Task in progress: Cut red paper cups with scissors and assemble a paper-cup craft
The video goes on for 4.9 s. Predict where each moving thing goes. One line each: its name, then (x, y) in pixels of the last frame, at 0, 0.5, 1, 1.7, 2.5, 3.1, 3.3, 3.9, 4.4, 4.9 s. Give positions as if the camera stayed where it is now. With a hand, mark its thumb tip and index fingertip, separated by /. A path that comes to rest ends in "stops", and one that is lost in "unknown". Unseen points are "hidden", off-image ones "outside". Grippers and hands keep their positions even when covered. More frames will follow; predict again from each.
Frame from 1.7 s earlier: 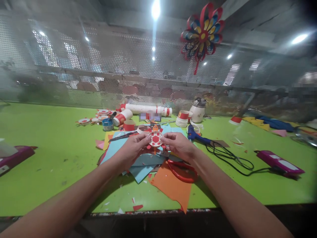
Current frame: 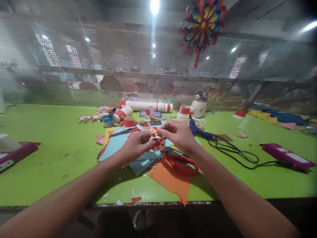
red and white paper-cup turtle: (158, 141) (157, 142) (152, 137) (152, 141) (151, 141) (152, 141) (152, 140) (152, 139) stops
left hand: (158, 142)/(161, 141) (159, 138)/(158, 142) (155, 132)/(152, 138) (157, 136)/(157, 139) (156, 137)/(157, 137) (156, 137)/(155, 136) (156, 138)/(155, 135) stops
right hand: (158, 131)/(161, 134) (159, 125)/(161, 129) (154, 133)/(157, 137) (154, 131)/(158, 136) (155, 131)/(160, 136) (156, 132)/(160, 130) (156, 132)/(160, 129) (160, 128)/(158, 125) (154, 132)/(156, 134) (156, 125)/(155, 133)

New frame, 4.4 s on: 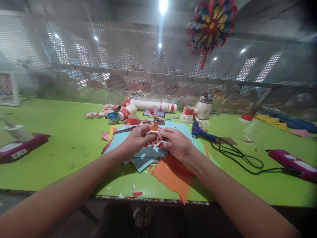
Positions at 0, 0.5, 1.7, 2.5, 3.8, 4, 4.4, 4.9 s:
red and white paper-cup turtle: (155, 138) (153, 136) (152, 138) (159, 128) stops
left hand: (160, 136)/(155, 134) (159, 134)/(156, 133) (152, 130)/(154, 132) (157, 134)/(159, 137) (151, 126)/(157, 128) stops
right hand: (157, 131)/(159, 133) (160, 124)/(158, 132) (153, 135)/(158, 135) (164, 127)/(162, 126) (160, 126)/(163, 128) (158, 128)/(159, 134) (156, 138)/(159, 142) (155, 138)/(157, 141)

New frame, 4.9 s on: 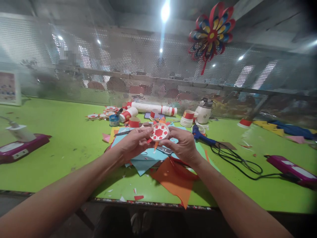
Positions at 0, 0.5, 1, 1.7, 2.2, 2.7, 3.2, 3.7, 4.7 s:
right hand: (158, 141)/(160, 144) (168, 126)/(164, 138) (167, 127)/(166, 129) (168, 128)/(170, 133) (168, 129)/(168, 129) (166, 127)/(163, 132) (162, 130)/(160, 135) (163, 129)/(160, 131) (162, 131)/(161, 136)

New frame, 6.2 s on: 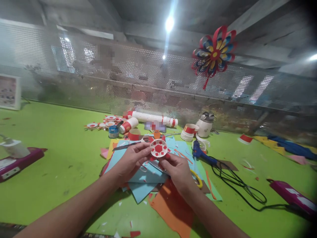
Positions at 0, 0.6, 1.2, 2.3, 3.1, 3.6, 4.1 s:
red and white paper-cup turtle: (158, 148) (158, 147) (157, 147) (129, 130) (156, 147) (138, 132) (82, 120)
left hand: (153, 149)/(156, 147) (152, 148)/(155, 146) (151, 147)/(156, 143) (132, 129)/(131, 130) (150, 142)/(150, 142) (136, 131)/(134, 133) (85, 111)/(88, 112)
right hand: (159, 159)/(155, 158) (158, 162)/(156, 162) (156, 163)/(157, 168) (158, 155)/(159, 163) (150, 163)/(150, 149) (154, 160)/(154, 169) (158, 157)/(155, 165)

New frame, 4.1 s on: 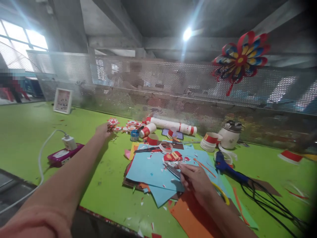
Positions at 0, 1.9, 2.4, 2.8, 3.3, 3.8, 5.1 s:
red and white paper-cup turtle: (113, 123) hidden (121, 126) (120, 126) (119, 127) stops
right hand: (178, 163)/(175, 171) (187, 157)/(185, 169) (184, 160)/(183, 175) (184, 160)/(183, 175) (188, 156)/(186, 166) (210, 145)/(207, 153) (217, 178)/(215, 180)

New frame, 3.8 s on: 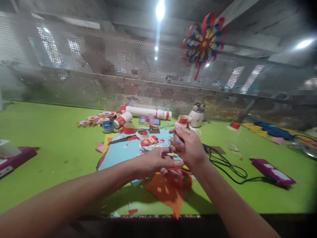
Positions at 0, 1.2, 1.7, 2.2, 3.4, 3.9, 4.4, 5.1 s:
short stack of red and white paper cups: (123, 120) (123, 120) (123, 120) (123, 120) (123, 120) (124, 116) (124, 113) (145, 147)
left hand: (185, 165)/(186, 161) (108, 136)/(111, 135) (177, 166)/(188, 152) (142, 153)/(148, 153) (143, 165)/(146, 172) (143, 167)/(144, 172) (143, 167)/(144, 172) (130, 128)/(135, 130)
right hand: (174, 124)/(173, 132) (183, 151)/(183, 153) (190, 172)/(185, 165) (231, 164)/(223, 159) (169, 106)/(171, 105) unknown

